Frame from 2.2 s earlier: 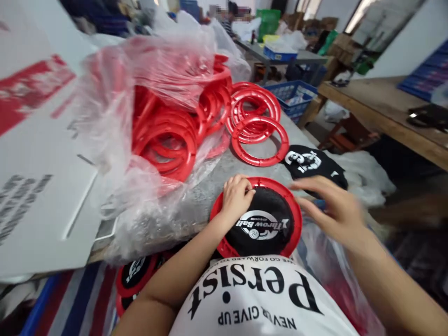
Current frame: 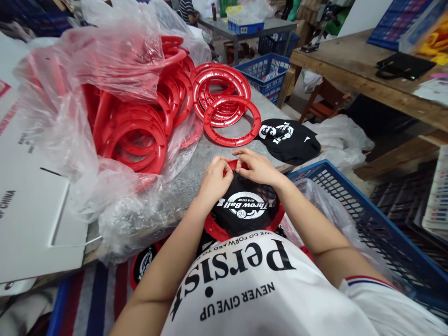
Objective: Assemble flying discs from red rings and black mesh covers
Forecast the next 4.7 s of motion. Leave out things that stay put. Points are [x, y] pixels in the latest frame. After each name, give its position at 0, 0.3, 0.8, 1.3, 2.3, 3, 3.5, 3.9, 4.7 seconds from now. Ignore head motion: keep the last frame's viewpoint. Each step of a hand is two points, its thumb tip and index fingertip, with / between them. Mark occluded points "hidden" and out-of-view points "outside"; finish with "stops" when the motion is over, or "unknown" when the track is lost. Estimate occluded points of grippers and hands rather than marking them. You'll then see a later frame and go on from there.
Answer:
red ring with black mesh cover: [244, 203] [241, 203] [241, 200] [242, 198] [249, 195] stops
left hand: [228, 171]/[230, 174] [226, 171]/[228, 173] [227, 169]/[229, 172] [228, 168]/[229, 169] [237, 174]/[238, 169] [242, 176]/[242, 171] [240, 172]/[241, 173] [239, 170]/[240, 172] [235, 169]/[237, 171]
right hand: [237, 170]/[239, 171] [237, 168]/[237, 170] [239, 166]/[240, 168] [241, 164]/[242, 166] [243, 167]/[244, 167] [245, 168]/[247, 169] [248, 169]/[246, 168] [246, 167]/[248, 168] [245, 165]/[246, 168]

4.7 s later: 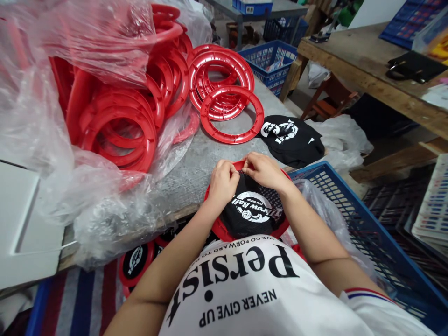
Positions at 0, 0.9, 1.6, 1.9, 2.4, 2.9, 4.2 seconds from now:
red ring with black mesh cover: [249, 203] [254, 202] [255, 203] [256, 203] [257, 203] [261, 203] [263, 203]
left hand: [234, 172]/[235, 174] [237, 181]/[242, 172] [240, 174]/[242, 176] [240, 174]/[241, 176] [238, 172]/[241, 175] [241, 183]/[244, 176] [239, 176]/[240, 177]
right hand: [245, 168]/[246, 171] [248, 174]/[245, 171] [248, 169]/[249, 172] [248, 169]/[249, 171] [247, 168]/[248, 170] [258, 171]/[252, 170] [249, 168]/[252, 171]

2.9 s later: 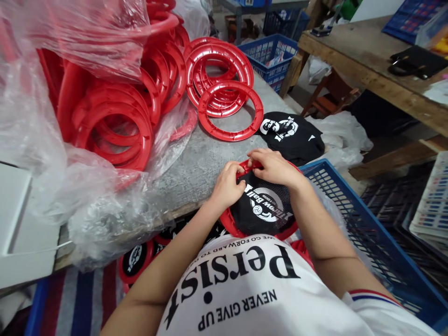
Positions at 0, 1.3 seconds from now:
right hand: [257, 169]/[251, 168] [248, 166]/[251, 169]

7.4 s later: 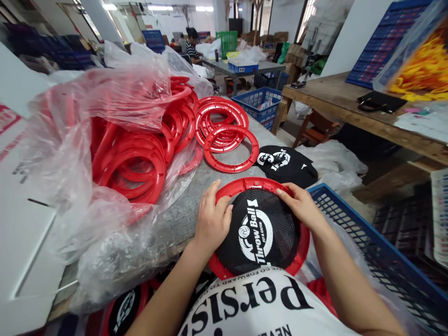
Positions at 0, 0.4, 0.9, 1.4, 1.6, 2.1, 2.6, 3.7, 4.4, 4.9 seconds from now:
red ring with black mesh cover: [258, 231] [244, 233] [246, 233] [252, 237] [251, 238] [250, 238] [254, 236] [233, 229] [226, 224] [226, 225]
left hand: [230, 205]/[232, 201] [233, 201]/[229, 202] [232, 199]/[231, 198] [240, 194]/[240, 197] [239, 194]/[239, 198] [238, 193]/[239, 196] [246, 200]/[245, 202] [214, 197]/[216, 199] [211, 196]/[213, 198] [210, 196]/[212, 198]
right hand: [277, 188]/[275, 189] [268, 196]/[268, 201] [270, 198]/[274, 205] [254, 191]/[252, 189] [251, 194]/[253, 195] [252, 190]/[254, 193] [253, 196]/[250, 196] [219, 195]/[221, 196] stops

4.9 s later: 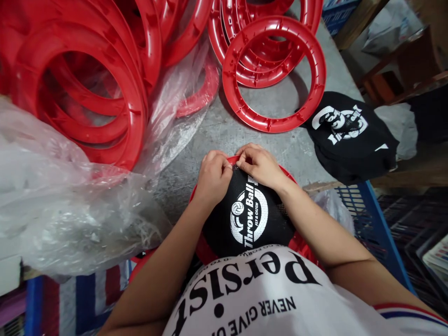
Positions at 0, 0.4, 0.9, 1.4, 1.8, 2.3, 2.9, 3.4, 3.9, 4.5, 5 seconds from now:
left hand: [226, 166]/[229, 170] [225, 167]/[228, 171] [222, 174]/[229, 169] [216, 185]/[221, 178] [227, 188]/[224, 183] [220, 175]/[221, 180] [214, 171]/[218, 174] [227, 160]/[229, 164] [233, 184]/[243, 175] [234, 178]/[237, 177] [233, 173]/[235, 177]
right hand: [239, 162]/[242, 166] [239, 163]/[243, 167] [242, 162]/[236, 159] [230, 173]/[227, 175] [229, 168]/[231, 172] [226, 166]/[229, 169] [226, 163]/[228, 168] [238, 157]/[240, 160] [258, 161]/[257, 164] [240, 170]/[244, 173] [242, 169]/[244, 172]

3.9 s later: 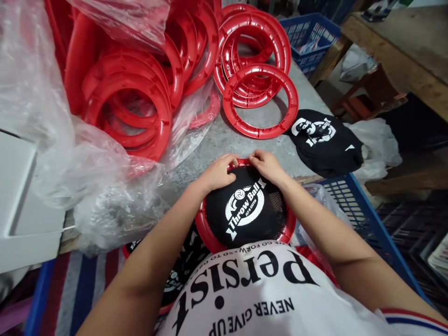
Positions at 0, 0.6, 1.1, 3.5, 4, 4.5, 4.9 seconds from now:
left hand: [230, 175]/[239, 168] [232, 171]/[234, 170] [230, 168]/[232, 171] [230, 166]/[231, 169] [231, 166]/[232, 170] [225, 160]/[232, 158] [223, 162]/[229, 155]
right hand: [250, 158]/[249, 161] [236, 165]/[239, 168] [238, 165]/[239, 167] unknown

